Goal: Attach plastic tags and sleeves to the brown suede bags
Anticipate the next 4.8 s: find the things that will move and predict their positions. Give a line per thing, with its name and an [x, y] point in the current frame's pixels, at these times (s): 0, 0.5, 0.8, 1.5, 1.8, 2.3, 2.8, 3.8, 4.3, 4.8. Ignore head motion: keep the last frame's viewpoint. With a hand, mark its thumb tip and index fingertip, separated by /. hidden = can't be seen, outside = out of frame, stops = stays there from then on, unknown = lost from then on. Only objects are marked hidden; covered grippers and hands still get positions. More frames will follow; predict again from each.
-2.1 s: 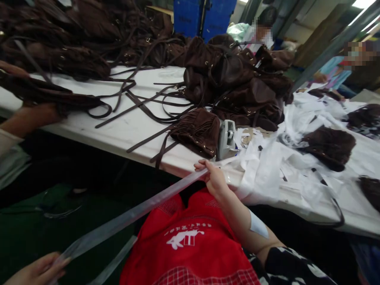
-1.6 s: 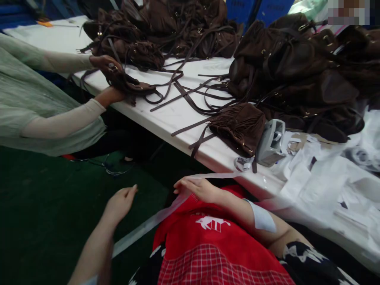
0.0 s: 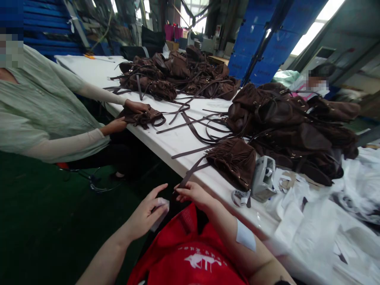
long translucent plastic sleeve: [160, 212] [173, 218] [159, 237] [165, 224] [169, 214] [169, 218] [164, 216] stops
long brown strap of a fringed suede bag: [186, 179] [197, 186] [209, 196] [198, 185] [197, 186] [205, 188] [198, 192] [197, 196] [192, 191] [190, 190]
left hand: [168, 206]/[170, 209] [178, 219]/[173, 230] [175, 221]/[173, 230] [173, 220]/[172, 228] [172, 218]/[177, 219] [172, 217]/[172, 221] [169, 218]/[171, 219] [170, 216]/[171, 222] [172, 210]/[169, 225] [170, 207]/[170, 220]
right hand: [178, 187]/[177, 187] [214, 168]/[204, 171] [194, 189]/[185, 196] [198, 180]/[194, 182] [194, 190]/[188, 192] [217, 181]/[210, 179] [209, 186]/[203, 184] [203, 191]/[197, 190] [198, 180]/[190, 182] [201, 174]/[192, 176]

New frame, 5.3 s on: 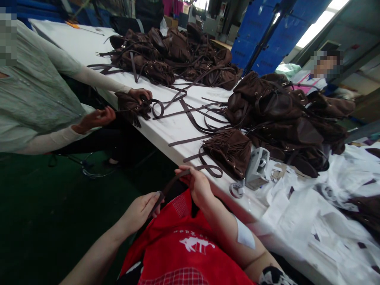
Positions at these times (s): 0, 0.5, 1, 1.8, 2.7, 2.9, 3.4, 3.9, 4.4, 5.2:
long translucent plastic sleeve: [158, 201] [162, 198] [164, 194] [177, 179] [183, 180] [181, 174] [162, 185] [165, 181] [163, 180] [160, 169]
long brown strap of a fringed suede bag: [176, 179] [181, 181] [176, 179] [178, 178] [183, 180] [181, 175] [162, 185] [165, 181] [163, 180] [160, 169]
left hand: [161, 192]/[163, 204] [163, 192]/[165, 206] [167, 188]/[167, 201] [180, 168]/[182, 179] [176, 190]/[175, 203] [174, 189]/[172, 206] [151, 200]/[152, 211] [148, 198]/[148, 210] [155, 192]/[155, 202] [151, 179]/[153, 190]
right hand: [188, 169]/[179, 170] [172, 180]/[163, 184] [172, 179]/[164, 183] [171, 189]/[163, 193] [187, 171]/[173, 176] [173, 180]/[159, 189] [173, 163]/[166, 173] [186, 156]/[177, 160] [169, 169]/[159, 174] [151, 208]/[143, 194]

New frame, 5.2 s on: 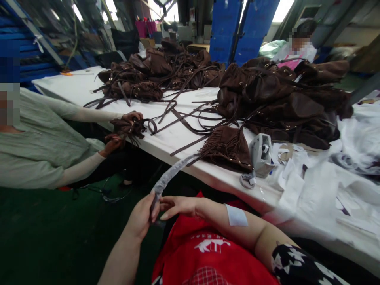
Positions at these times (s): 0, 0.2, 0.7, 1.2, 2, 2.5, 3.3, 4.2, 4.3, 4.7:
long translucent plastic sleeve: [164, 180] [155, 186] [171, 200] [191, 210] [188, 186] [165, 198] [182, 187] [189, 194] [191, 195] [209, 194]
long brown strap of a fringed suede bag: [164, 180] [155, 186] [171, 200] [191, 210] [187, 176] [165, 196] [181, 190] [188, 196] [189, 198] [204, 197]
left hand: [157, 191]/[163, 200] [159, 181]/[164, 184] [145, 181]/[145, 184] [188, 202]/[190, 196] [198, 202]/[201, 211] [194, 193]/[199, 197] [182, 203]/[182, 214] [179, 219]/[178, 222] [174, 219]/[174, 222] [159, 219]/[162, 216]
right hand: [163, 217]/[154, 206] [160, 235]/[153, 234] [204, 217]/[202, 220] [202, 199]/[197, 201] [207, 190]/[206, 189] [181, 210]/[179, 209] [190, 195]/[186, 190] [192, 191]/[191, 199] [196, 191]/[196, 200] [232, 179]/[225, 186]

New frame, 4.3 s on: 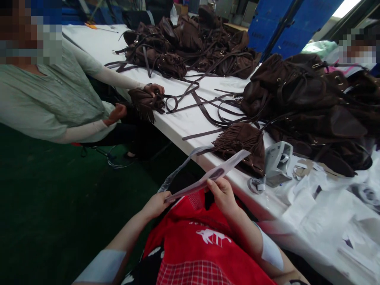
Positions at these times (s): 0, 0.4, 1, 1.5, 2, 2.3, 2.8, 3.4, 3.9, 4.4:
long translucent plastic sleeve: [196, 184] [216, 188] [206, 174] [203, 184] [201, 183] [198, 184] [193, 184] [197, 181] [192, 179] [198, 189]
long brown strap of a fringed suede bag: [194, 185] [210, 189] [201, 180] [203, 185] [201, 184] [198, 184] [193, 184] [197, 181] [192, 179] [198, 189]
left hand: [173, 200]/[172, 203] [158, 196]/[161, 193] [201, 189]/[201, 197] [205, 189]/[204, 198] [202, 190]/[201, 186] [202, 190]/[200, 180] [200, 182]/[196, 193] [198, 184]/[196, 180] [194, 182]/[191, 184] [202, 192]/[196, 195]
right hand: [207, 182]/[204, 190] [257, 182]/[245, 186] [202, 179]/[202, 190] [210, 181]/[203, 175] [206, 178]/[205, 190] [200, 188]/[205, 194] [199, 188]/[200, 188] [195, 185]/[201, 193] [199, 187]/[201, 182] [202, 194]/[199, 193]

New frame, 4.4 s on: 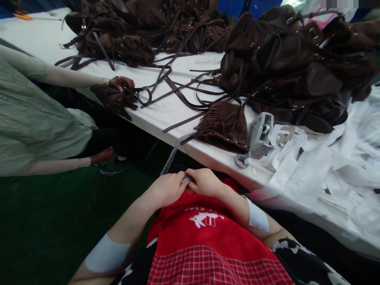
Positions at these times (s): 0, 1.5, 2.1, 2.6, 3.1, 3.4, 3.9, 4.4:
long translucent plastic sleeve: [184, 177] [185, 167] [187, 165] [188, 171] [191, 165] [191, 164] [185, 166] [187, 162]
long brown strap of a fringed suede bag: [184, 177] [185, 167] [187, 165] [188, 171] [191, 165] [191, 164] [185, 166] [187, 162]
left hand: [188, 180]/[183, 183] [186, 173]/[184, 173] [188, 169]/[186, 168] [190, 174]/[185, 176] [194, 171]/[187, 165] [192, 172]/[188, 165] [183, 171]/[182, 174] [187, 167]/[184, 164]
right hand: [189, 182]/[187, 181] [187, 175]/[185, 167] [191, 165]/[191, 166] [192, 177]/[188, 164] [195, 161]/[195, 166] [193, 162]/[195, 171] [189, 174]/[188, 164] [191, 166]/[190, 168]

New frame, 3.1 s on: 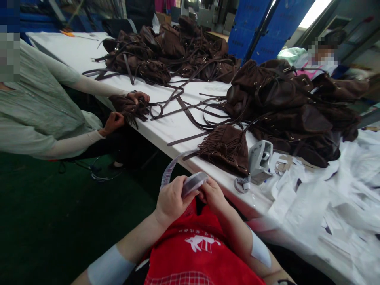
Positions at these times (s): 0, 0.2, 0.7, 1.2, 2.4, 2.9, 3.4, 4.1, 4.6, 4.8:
long translucent plastic sleeve: [193, 183] [194, 182] [187, 183] [190, 180] [190, 194] [202, 183] [201, 179] [199, 200] [197, 185] [201, 186]
long brown strap of a fringed suede bag: [193, 183] [194, 182] [187, 183] [190, 180] [190, 194] [202, 183] [201, 179] [199, 200] [197, 185] [201, 186]
left hand: [196, 190]/[189, 183] [194, 190]/[190, 183] [185, 188]/[183, 191] [190, 185]/[187, 181] [193, 201]/[187, 197] [206, 192]/[201, 183] [195, 185]/[196, 181] [191, 190]/[197, 204] [196, 179]/[200, 187] [200, 178]/[203, 184]
right hand: [197, 180]/[197, 185] [197, 181]/[196, 190] [190, 193]/[189, 182] [193, 184]/[192, 186] [196, 200]/[189, 193] [208, 183]/[206, 187] [215, 178]/[207, 188] [203, 198]/[202, 206] [208, 196]/[202, 194] [209, 190]/[204, 191]

